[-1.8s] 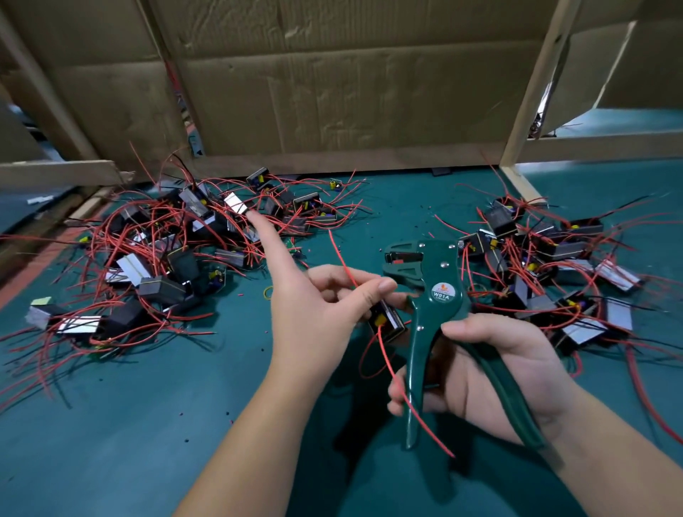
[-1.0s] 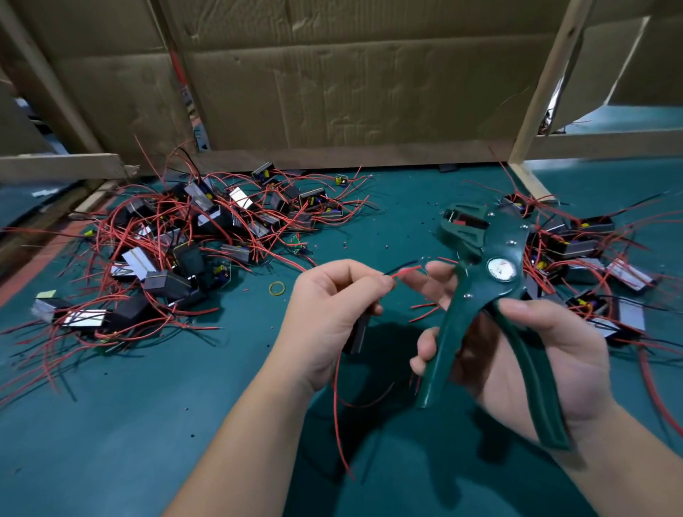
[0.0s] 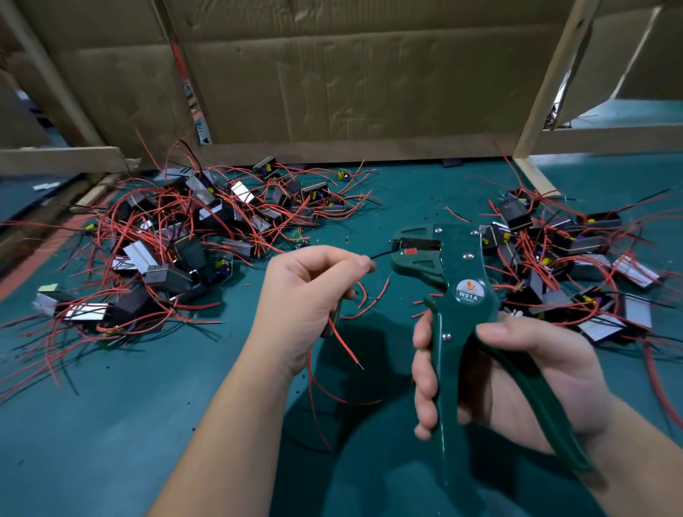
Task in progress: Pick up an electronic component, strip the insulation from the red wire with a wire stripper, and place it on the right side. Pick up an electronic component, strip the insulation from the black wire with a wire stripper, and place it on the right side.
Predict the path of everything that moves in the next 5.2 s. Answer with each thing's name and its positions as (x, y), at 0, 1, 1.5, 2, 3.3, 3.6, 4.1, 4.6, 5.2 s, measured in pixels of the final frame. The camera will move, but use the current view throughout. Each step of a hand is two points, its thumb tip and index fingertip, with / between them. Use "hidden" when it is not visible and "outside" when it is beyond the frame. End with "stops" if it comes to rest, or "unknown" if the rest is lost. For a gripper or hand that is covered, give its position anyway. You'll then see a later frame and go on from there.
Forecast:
green wire stripper: (467, 309) (420, 346) (439, 333) (452, 307) (490, 287) (505, 282) (467, 320) (502, 282) (473, 312)
black component with wires: (333, 318) (313, 292) (320, 289) (377, 265) hidden hidden hidden hidden hidden
black component with wires: hidden hidden hidden hidden (332, 250) (434, 284) (398, 332) (347, 293) (336, 313)
left hand: (366, 263)/(376, 270) (258, 224)/(287, 262) (273, 225)/(298, 266) (283, 219)/(359, 234) (325, 244)/(319, 220) (407, 296)/(420, 289) (399, 271)/(417, 294) (357, 247)/(375, 246) (373, 266)/(372, 278)
right hand: (471, 335)/(408, 343) (410, 380)/(362, 380) (411, 358)/(400, 380) (427, 356)/(394, 308) (494, 327)/(410, 277) (519, 299)/(421, 252) (452, 357)/(378, 311) (510, 296)/(435, 259) (462, 310)/(430, 335)

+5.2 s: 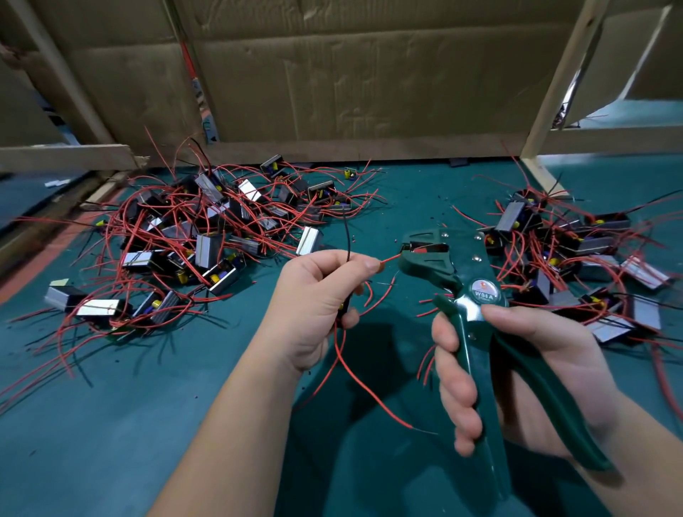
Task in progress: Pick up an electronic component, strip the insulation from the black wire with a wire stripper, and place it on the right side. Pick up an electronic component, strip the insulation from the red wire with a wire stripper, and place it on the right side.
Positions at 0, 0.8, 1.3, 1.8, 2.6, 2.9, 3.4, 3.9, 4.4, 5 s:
green wire stripper: (480, 309) (502, 285) (480, 308) (472, 302) (516, 281) (498, 291) (513, 278) (448, 310) (483, 288) (454, 314)
black component with wires: (343, 309) hidden hidden (335, 292) (463, 248) (518, 229) stops
black component with wires: (308, 241) (308, 241) (308, 241) (308, 241) (312, 228) (370, 252) (367, 298) (401, 322) (416, 302) (378, 310)
left hand: (380, 263)/(378, 276) (390, 271)/(385, 288) (383, 280)/(379, 293) (338, 234)/(368, 241) (322, 254)/(320, 242) (355, 238)/(346, 279) (359, 261)/(327, 260) (378, 287)/(387, 267) (347, 240)/(337, 193) (356, 237)/(370, 242)
right hand: (469, 307)/(437, 332) (506, 295)/(451, 297) (483, 320)/(442, 341) (476, 318)/(411, 323) (479, 306)/(446, 270) (487, 309)/(426, 281) (509, 300)/(436, 268) (425, 367)/(385, 308) (477, 335)/(407, 283) (429, 363)/(393, 301)

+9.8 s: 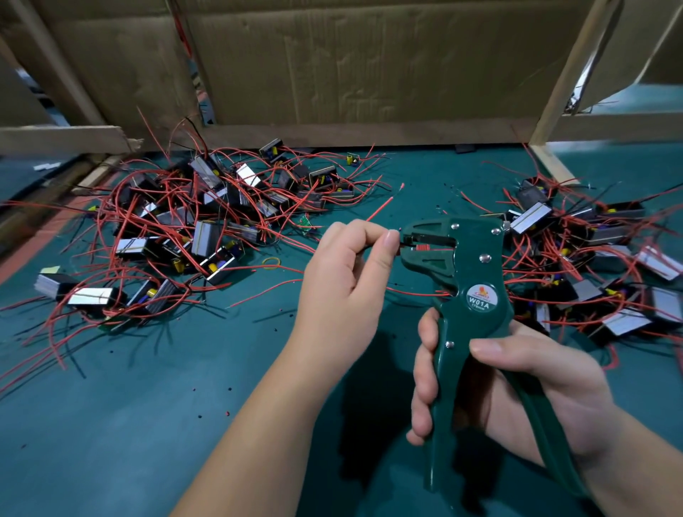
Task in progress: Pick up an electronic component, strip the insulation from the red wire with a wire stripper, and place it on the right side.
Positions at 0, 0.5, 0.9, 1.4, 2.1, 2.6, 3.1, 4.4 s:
green wire stripper: (480, 310) (486, 314) (501, 312) (443, 338) (578, 248) (532, 270) (520, 276) (515, 279)
black component with wires: hidden hidden hidden (391, 311) (471, 271) stops
small green circuit board with wires: hidden hidden hidden hidden (316, 277) (311, 244) (354, 111) hidden
left hand: (393, 232)/(399, 253) (391, 226)/(401, 246) (383, 226)/(390, 234) (364, 234)/(368, 220) (318, 265)/(305, 232) (324, 246)/(329, 228) (360, 116)/(350, 76) (367, 210)/(372, 216)

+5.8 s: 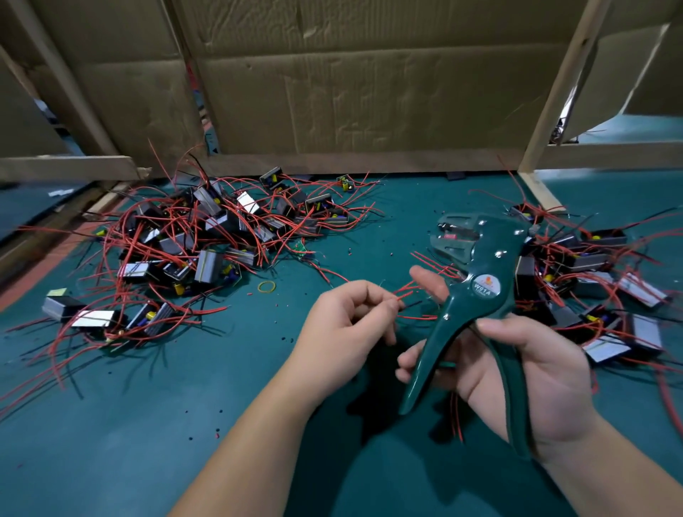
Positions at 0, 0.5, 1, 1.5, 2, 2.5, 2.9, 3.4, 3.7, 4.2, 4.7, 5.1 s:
green wire stripper: (479, 303) (489, 302) (499, 299) (518, 291) (484, 301) (453, 326) (483, 310) (470, 312) (454, 332) (459, 336) (479, 313) (439, 331)
black component with wires: (379, 333) (366, 320) (357, 326) (361, 334) (320, 320) (336, 311) (366, 323) (339, 313) (356, 324) (336, 302) (335, 294) (317, 289)
left hand: (399, 297)/(398, 312) (386, 283)/(397, 283) (385, 291)/(394, 296) (385, 299)/(386, 307) (350, 272)/(357, 277) (351, 266)/(359, 265) (383, 281)/(385, 288) (365, 266)/(361, 266) (380, 279)/(378, 288) (369, 288)/(377, 279) (372, 284)/(376, 283) (360, 266)/(359, 269)
right hand: (483, 335)/(406, 274) (500, 325)/(406, 285) (508, 327)/(418, 279) (520, 325)/(461, 264) (495, 337)/(413, 295) (450, 368)/(378, 321) (467, 349)/(396, 296) (483, 333)/(395, 307) (449, 345)/(391, 351) (428, 328)/(420, 374) (477, 317)/(429, 318) (447, 351)/(368, 350)

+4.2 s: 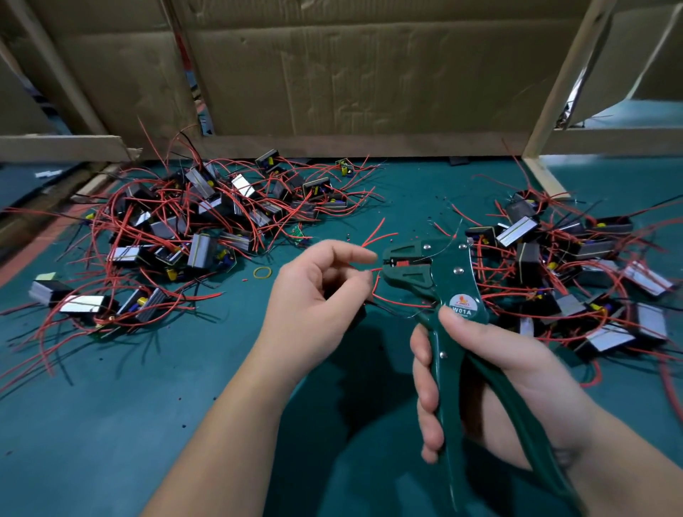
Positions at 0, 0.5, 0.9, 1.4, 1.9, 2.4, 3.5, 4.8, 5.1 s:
green wire stripper: (462, 323) (483, 299) (442, 318) (468, 311) (443, 316) (562, 256) (481, 294) (502, 285) (501, 285)
black component with wires: (333, 288) (332, 280) (314, 274) (330, 285) (382, 306) (499, 252) hidden hidden hidden
black component with wires: (202, 250) (202, 250) (202, 250) (202, 250) (202, 250) (202, 250) (398, 328) (376, 309) (378, 312)
left hand: (368, 274)/(377, 264) (372, 269)/(376, 269) (358, 251)/(357, 254) (377, 269)/(374, 269) (383, 248)/(436, 248) (233, 288)/(229, 250) (390, 289)/(383, 294) (372, 261)/(373, 265) (371, 286)/(357, 282)
right hand: (430, 314)/(421, 362) (482, 304)/(431, 305) (451, 338)/(366, 338) (425, 300)/(426, 349) (433, 347)/(372, 294) (582, 237)/(499, 212) (490, 288)/(401, 277) (506, 296)/(418, 264) (505, 296)/(412, 261)

